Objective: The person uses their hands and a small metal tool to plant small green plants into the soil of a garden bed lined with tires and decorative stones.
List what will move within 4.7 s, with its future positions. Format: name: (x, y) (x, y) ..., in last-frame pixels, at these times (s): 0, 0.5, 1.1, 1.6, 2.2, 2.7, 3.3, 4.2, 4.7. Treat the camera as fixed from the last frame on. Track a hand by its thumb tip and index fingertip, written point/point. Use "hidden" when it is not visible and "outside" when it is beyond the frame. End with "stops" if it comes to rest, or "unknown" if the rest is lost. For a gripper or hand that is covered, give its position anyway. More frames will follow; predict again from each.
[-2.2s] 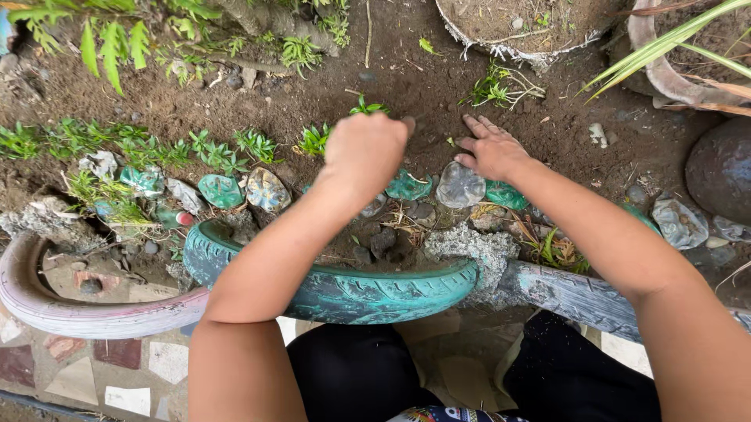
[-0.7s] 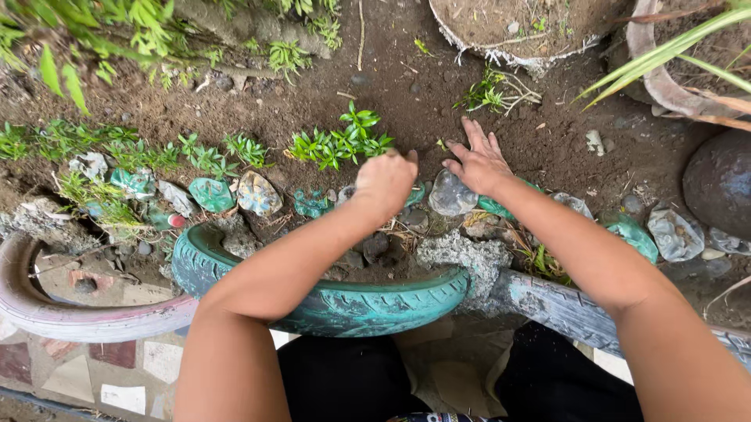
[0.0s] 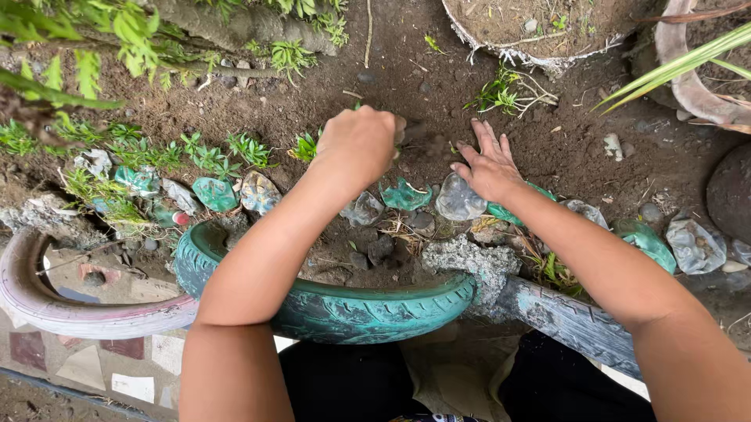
metal knife with curved wooden handle: (399, 129) (400, 127) (422, 146) (447, 173) (478, 124) (469, 117) (470, 141) (478, 146) (482, 143)
small green plant cutting: (505, 91) (505, 91) (505, 91) (505, 91) (505, 91) (564, 130) (497, 189) (482, 201) (483, 197)
left hand: (388, 156)/(391, 142) (390, 148)/(394, 131) (400, 174)/(401, 158) (437, 198)/(440, 170) (473, 140)/(480, 149) (456, 130)/(454, 168) (467, 166)/(458, 86) (459, 167)/(450, 86) (471, 172)/(476, 97)
right hand: (454, 167)/(459, 144) (455, 165)/(461, 146) (474, 166)/(477, 158) (576, 102)/(577, 95) (573, 91)/(567, 89) (573, 103)/(560, 87) (513, 129)/(499, 109) (489, 156)/(481, 134) (489, 165)/(485, 152)

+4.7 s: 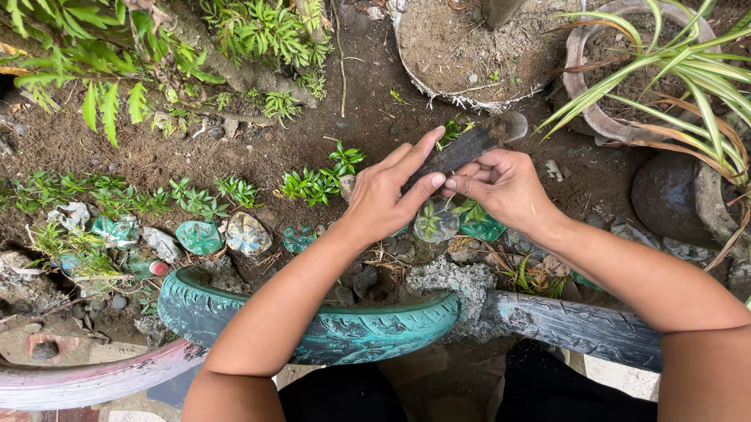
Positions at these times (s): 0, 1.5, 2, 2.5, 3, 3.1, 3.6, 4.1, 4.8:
metal knife with curved wooden handle: (446, 158) (450, 173) (450, 178) (452, 156) (450, 182) (450, 179) (450, 181) (447, 164) (435, 147)
small green plant cutting: (452, 206) (452, 219) (459, 223) (444, 218) (491, 230) (491, 228) (498, 229) (502, 224) (464, 178)
left hand: (441, 181)/(438, 125) (441, 196)/(430, 134) (443, 196)/(441, 141) (433, 182)/(442, 150) (446, 202)/(448, 143) (446, 202)/(443, 139) (438, 203)/(434, 146) (438, 195)/(442, 148) (432, 172)/(431, 132)
right hand: (453, 182)/(448, 173) (448, 194)/(449, 189) (448, 198)/(449, 186) (454, 190)/(436, 181) (462, 190)/(456, 173) (463, 189)/(457, 171) (460, 184)/(455, 180) (466, 181)/(454, 178) (462, 184)/(463, 181)

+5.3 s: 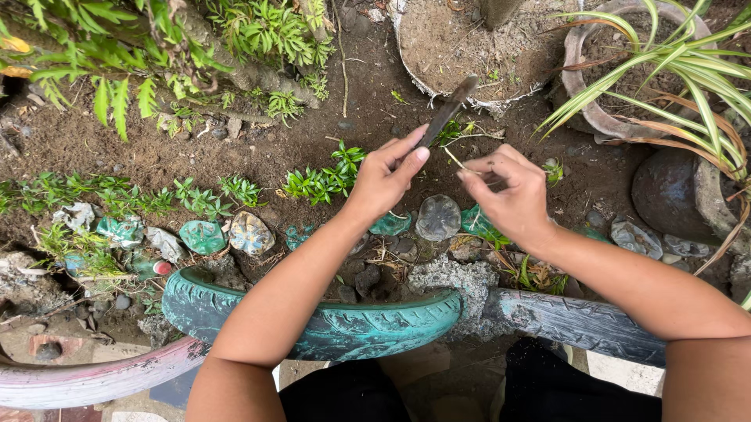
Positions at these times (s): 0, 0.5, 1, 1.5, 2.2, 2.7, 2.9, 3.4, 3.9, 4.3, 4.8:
metal knife with curved wooden handle: (434, 127) (452, 223) (415, 182) (415, 182) (423, 138) (421, 147) stops
small green plant cutting: (465, 169) (490, 182) (390, 140) (386, 141) (390, 142) (390, 143) (398, 150) (413, 161) (405, 175) (401, 177) (401, 164)
left hand: (431, 157)/(427, 124) (442, 236)/(450, 206) (387, 144)/(392, 127) (385, 154)/(381, 149) (385, 156)/(381, 155) (388, 153)/(383, 155) (390, 163)/(390, 160) (392, 166)/(390, 153) (378, 181)/(369, 165) (369, 189)/(378, 188) (366, 188)/(368, 179)
right hand: (467, 176)/(467, 168) (479, 145)/(475, 145) (422, 134)/(421, 139) (407, 166)/(410, 163) (408, 181)/(423, 170) (408, 171)/(411, 165) (418, 160)/(420, 158) (406, 176)/(405, 166) (406, 178)/(402, 169) (412, 180)/(400, 173) (418, 163)/(392, 140)

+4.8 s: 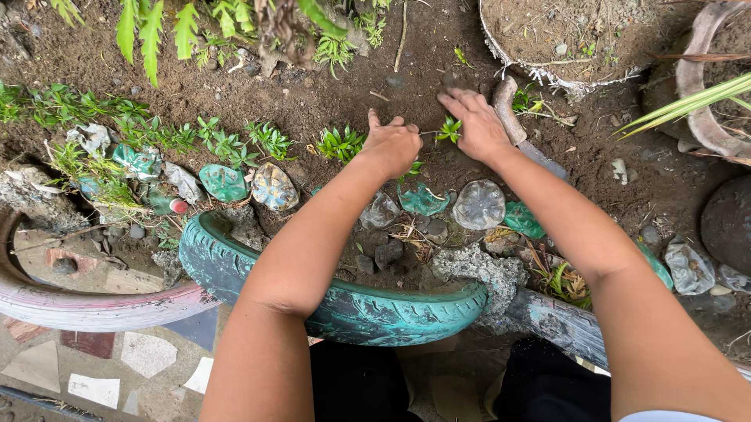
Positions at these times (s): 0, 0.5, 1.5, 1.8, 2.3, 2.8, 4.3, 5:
small green plant cutting: (448, 131) (450, 155) (450, 155) (453, 148) (444, 154) (448, 162) stops
left hand: (405, 153)/(407, 142) (414, 159)/(406, 147) (408, 87)/(402, 80) (406, 123)/(395, 111) (402, 135)/(395, 120) (399, 127)/(388, 105) (411, 209)/(416, 203) (406, 205)/(410, 192)
right hand: (465, 132)/(441, 100) (466, 152)/(431, 126) (443, 175)/(442, 127) (440, 151)/(433, 144) (431, 174)/(435, 143) (471, 176)/(473, 160) (480, 177)/(469, 174) (462, 164)/(437, 132)

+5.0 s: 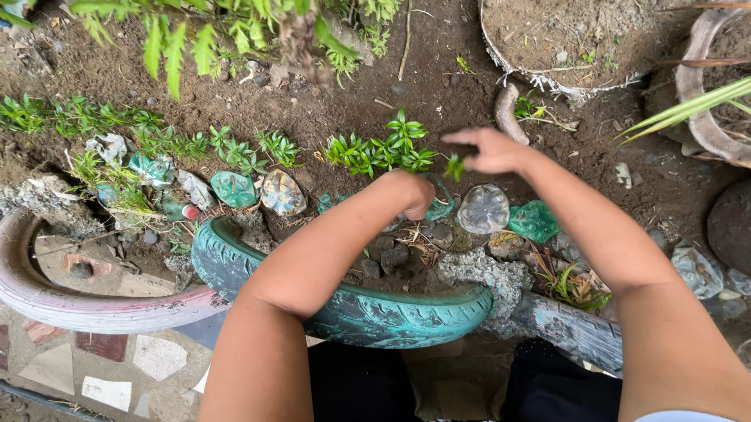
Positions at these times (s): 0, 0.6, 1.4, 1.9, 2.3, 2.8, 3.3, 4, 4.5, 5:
metal knife with curved wooden handle: (516, 131) (516, 131) (516, 131) (516, 131) (533, 146) (417, 110) (365, 92) (358, 108) (331, 234) (295, 247)
long thin dry twig: (408, 39) (408, 39) (408, 39) (408, 39) (408, 39) (408, 39) (407, 21) (445, 56) (296, 167) (118, 346)
left hand: (411, 209)/(414, 197) (394, 173)/(394, 178) (372, 72)/(375, 71) (477, 153)/(480, 143) (493, 170)/(518, 139) (409, 148)/(393, 129) (369, 124)/(361, 113) (368, 116)/(354, 104) (376, 228)/(351, 207) (343, 231)/(326, 218)
right hand: (465, 170)/(441, 139) (456, 118)/(441, 102) (446, 146)/(434, 136) (520, 165)/(529, 137) (522, 166)/(526, 138) (487, 116)/(487, 84) (399, 47)/(395, 44) (462, 102)/(462, 82) (404, 189)/(385, 174) (268, 187)/(252, 177)

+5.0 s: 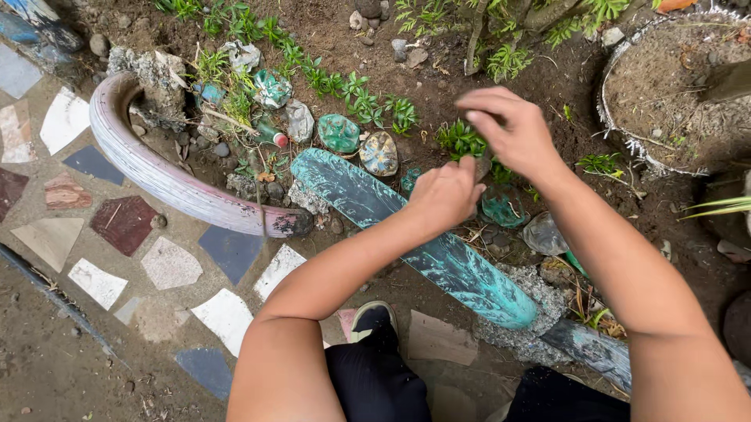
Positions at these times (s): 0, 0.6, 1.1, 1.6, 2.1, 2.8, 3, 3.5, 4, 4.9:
metal knife with curved wooden handle: (483, 164) (431, 112) (436, 27) (388, 0) outside (404, 22) (371, 23) (358, 28) (348, 69) (373, 68)
short woody branch with feathery leaves: hidden hidden hidden hidden hidden (449, 72) (440, 77) (418, 73) (412, 39) (266, 172)
left hand: (480, 188)/(465, 173) (427, 128)/(426, 135) (454, 48)/(427, 34) (431, 36)/(402, 23) (397, 26)/(397, 22) (404, 29)/(414, 50) (368, 27)/(384, 44) (352, 36)/(376, 40) (345, 70)/(366, 74) (368, 68)/(389, 74)
right hand: (470, 115)/(460, 102) (474, 130)/(482, 100) (505, 27)/(511, 46) (518, 52)/(516, 43) (517, 41)/(514, 37) (479, 91)/(475, 87) (466, 100)/(459, 83) (432, 83)/(435, 55) (414, 35)/(417, 30) (497, 67)/(487, 65)

